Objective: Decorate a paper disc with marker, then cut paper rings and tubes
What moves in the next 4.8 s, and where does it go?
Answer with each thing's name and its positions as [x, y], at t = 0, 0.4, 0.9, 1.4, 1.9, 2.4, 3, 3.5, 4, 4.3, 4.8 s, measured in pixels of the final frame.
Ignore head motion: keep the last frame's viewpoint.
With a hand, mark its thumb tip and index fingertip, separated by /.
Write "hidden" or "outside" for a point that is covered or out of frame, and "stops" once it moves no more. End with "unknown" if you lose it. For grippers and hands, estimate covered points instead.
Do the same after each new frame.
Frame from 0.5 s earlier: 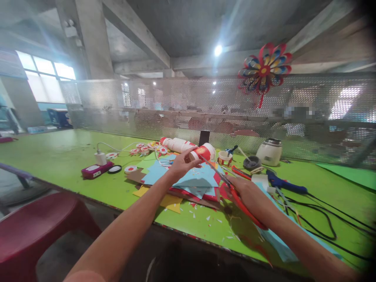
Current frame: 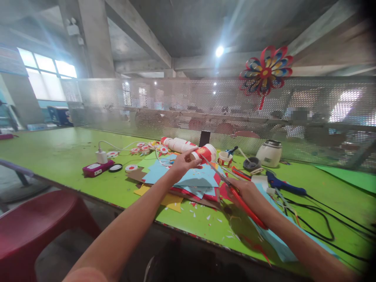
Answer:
left hand: [203, 162]/[201, 149] [204, 164]/[200, 150] [201, 159]/[201, 152] [203, 161]/[203, 158] [201, 157]/[202, 157] [201, 158]/[201, 158] [200, 158]/[200, 157] [201, 159]/[201, 156] [201, 159]/[201, 157] [201, 160]/[199, 154] [202, 159]/[200, 154]
right hand: [226, 187]/[218, 180] [226, 190]/[218, 184] [227, 189]/[220, 188] [226, 190]/[218, 187] [227, 192]/[218, 188] [226, 191]/[217, 187] [225, 192]/[218, 189] stops

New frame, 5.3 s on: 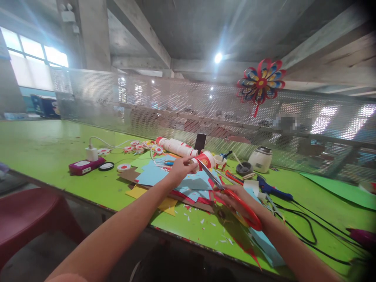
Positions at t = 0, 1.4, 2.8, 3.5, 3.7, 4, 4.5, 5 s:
right hand: [216, 193]/[213, 197] [221, 197]/[213, 192] stops

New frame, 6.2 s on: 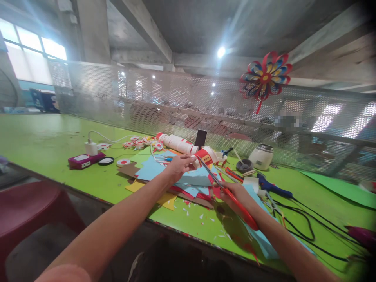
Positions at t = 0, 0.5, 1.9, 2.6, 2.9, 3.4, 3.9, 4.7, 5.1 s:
left hand: [198, 158]/[195, 158] [198, 158]/[194, 157] [199, 159]/[195, 155] [201, 160]/[197, 155] [201, 161]/[196, 153] [202, 162]/[195, 155] [202, 165]/[194, 154] [198, 159]/[195, 157] [199, 160]/[195, 158]

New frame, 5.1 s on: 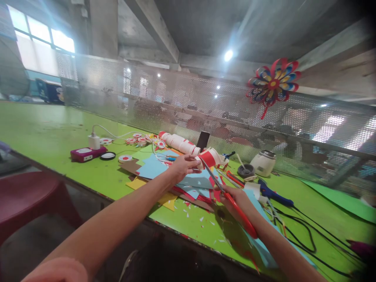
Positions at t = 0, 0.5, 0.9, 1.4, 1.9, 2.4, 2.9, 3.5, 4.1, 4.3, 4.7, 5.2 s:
red and yellow handled scissors: [228, 197] [227, 197] [226, 197] [227, 198] [227, 197] [227, 197] [229, 198] [228, 197] [229, 195] [226, 195] [219, 198] [222, 204]
red and white paper cup (base part): [206, 160] [205, 159] [205, 159] [204, 159] [204, 157] [203, 157] [204, 160] [204, 163] [194, 165] [193, 163] [195, 165] [194, 165]
right hand: [222, 197]/[213, 191] [222, 196]/[214, 189] [221, 196]/[213, 190] [221, 195]/[213, 192] [220, 195]/[213, 190] [219, 195]/[212, 189] [221, 195]/[213, 189] [222, 196]/[214, 194] [221, 191]/[218, 189] [218, 190]/[219, 189] [216, 198]/[216, 193] [237, 169]/[240, 168]

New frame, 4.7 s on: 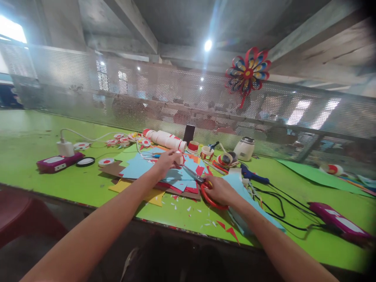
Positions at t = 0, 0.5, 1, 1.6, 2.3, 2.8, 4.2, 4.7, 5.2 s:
red and yellow handled scissors: [205, 186] [207, 192] [207, 192] [207, 192] [207, 192] [205, 190] [219, 180] [214, 185] [211, 186]
red and white paper cup (base part): [179, 159] [179, 160] [181, 159] [186, 163] [187, 164] [180, 158] [188, 146] stops
red and white paper cup ring: [227, 159] [224, 156] [221, 154] [193, 142] stops
left hand: [183, 154]/[181, 156] [185, 154]/[182, 157] [187, 155]/[185, 157] [190, 166]/[190, 156] [190, 167]/[191, 156] [185, 158]/[185, 154] [192, 145]/[191, 137] [188, 148]/[189, 137] [190, 152]/[190, 142]
right hand: [202, 187]/[202, 182] [220, 158]/[222, 157] [226, 153]/[230, 151] [198, 137]/[201, 135] [197, 147]/[199, 144] [214, 192]/[208, 187] [211, 174]/[213, 169] [207, 184]/[207, 175] [203, 186]/[204, 178]

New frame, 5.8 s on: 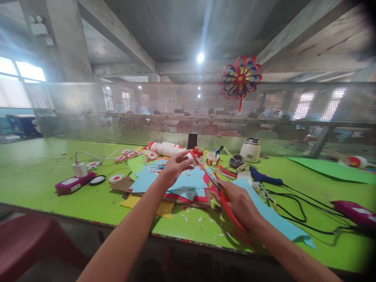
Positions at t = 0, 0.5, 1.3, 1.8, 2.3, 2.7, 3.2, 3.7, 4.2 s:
left hand: [193, 160]/[193, 151] [193, 160]/[192, 151] [194, 161]/[193, 159] stops
right hand: [213, 193]/[212, 184] [218, 194]/[211, 184] [217, 194]/[211, 189] [219, 195]/[211, 187] [219, 195]/[211, 188] [219, 196]/[211, 187] [221, 196]/[213, 191] [219, 195]/[211, 186] [219, 194]/[211, 186]

